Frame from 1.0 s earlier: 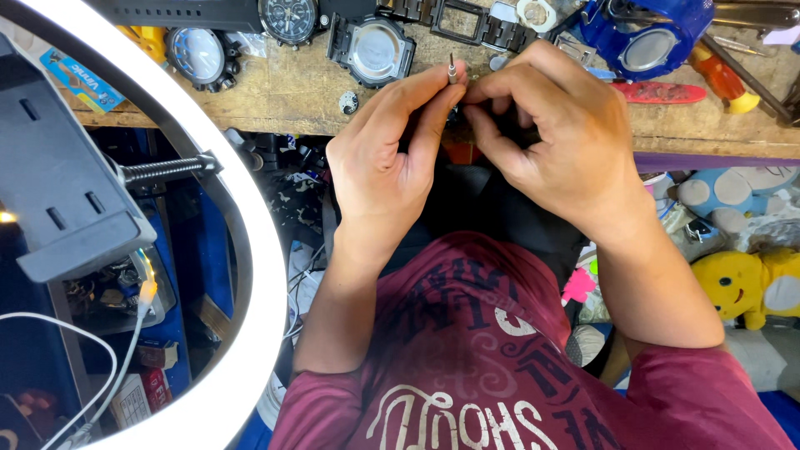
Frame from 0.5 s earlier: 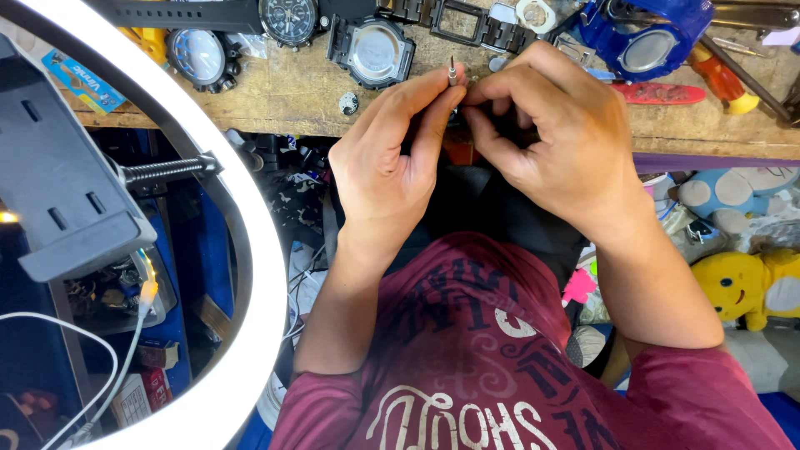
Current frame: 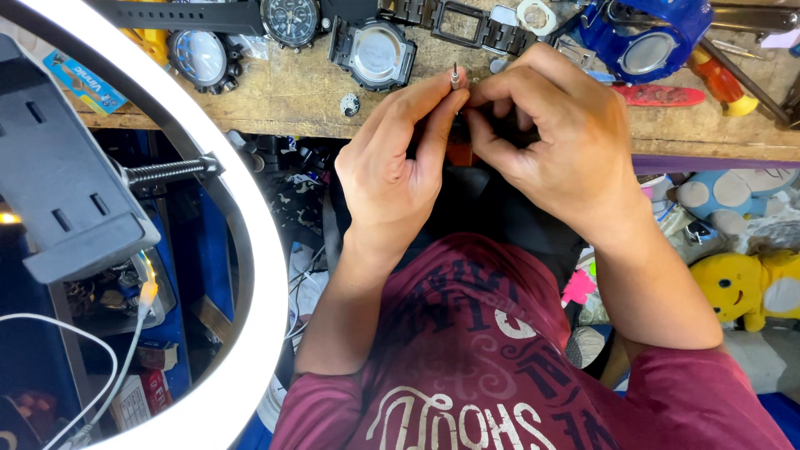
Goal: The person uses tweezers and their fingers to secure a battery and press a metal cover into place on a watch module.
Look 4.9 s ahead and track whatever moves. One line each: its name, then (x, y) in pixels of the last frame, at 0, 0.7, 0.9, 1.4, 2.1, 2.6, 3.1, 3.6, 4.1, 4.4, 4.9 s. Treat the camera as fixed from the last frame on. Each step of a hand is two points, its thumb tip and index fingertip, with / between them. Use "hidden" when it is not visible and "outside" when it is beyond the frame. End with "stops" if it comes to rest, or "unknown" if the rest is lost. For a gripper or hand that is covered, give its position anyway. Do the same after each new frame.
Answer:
small silver precision screwdriver: (455, 80) (455, 87) (454, 88) (456, 91) (397, 82) (451, 19) (458, 23) (474, 1) (488, 1) stops
small round watch module: hidden hidden hidden hidden (478, 62) (496, 27) (475, 32) (479, 46) (490, 47) (490, 45) (496, 40)
left hand: (458, 97)/(455, 81) (458, 101)/(452, 88) (457, 102)/(454, 90) (456, 106)/(456, 91) (400, 91)/(400, 86) (436, 49)/(438, 28) (446, 59)/(447, 43) (480, 28)/(480, 4) (486, 30)/(497, 10) stops
right hand: (479, 104)/(483, 108) (474, 101)/(479, 105) (478, 100)/(479, 103) (480, 103)/(484, 107) (503, 67)/(506, 65) (508, 46)/(517, 44) (495, 47)/(500, 48) (489, 60)/(495, 57) (503, 52)/(505, 50) (502, 51)/(505, 48) (502, 49)/(509, 45)

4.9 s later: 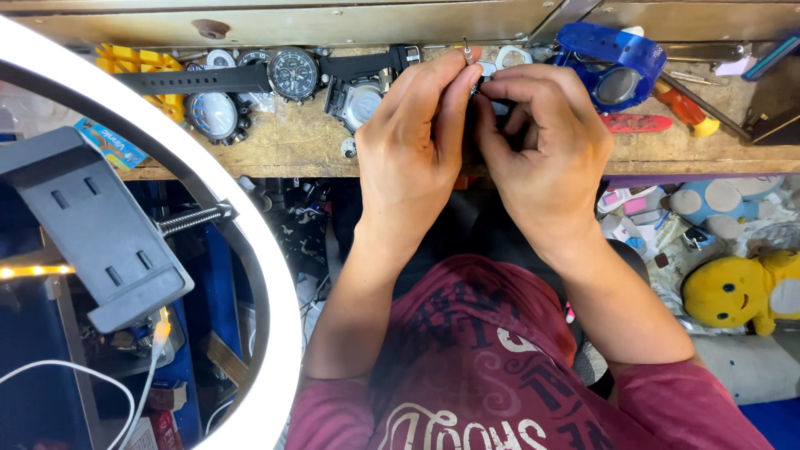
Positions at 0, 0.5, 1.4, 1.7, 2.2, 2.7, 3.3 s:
small silver precision screwdriver: (469, 54) (468, 52) (480, 54) (480, 55) (476, 55) (472, 57) (401, 67)
small round watch module: (478, 86) (477, 85) hidden hidden hidden (491, 80) (465, 76)
left hand: (469, 84)/(470, 63) (467, 81)/(469, 62) (477, 79)/(479, 61) (480, 76)/(479, 64) (479, 71)/(477, 60) (475, 70)/(476, 62) (396, 82)/(392, 60)
right hand: (483, 93)/(489, 90) (483, 90)/(488, 91) (489, 96)/(492, 94) (489, 93)/(490, 92) (488, 90)/(493, 89) (500, 101)/(509, 102) (484, 106)/(484, 94)

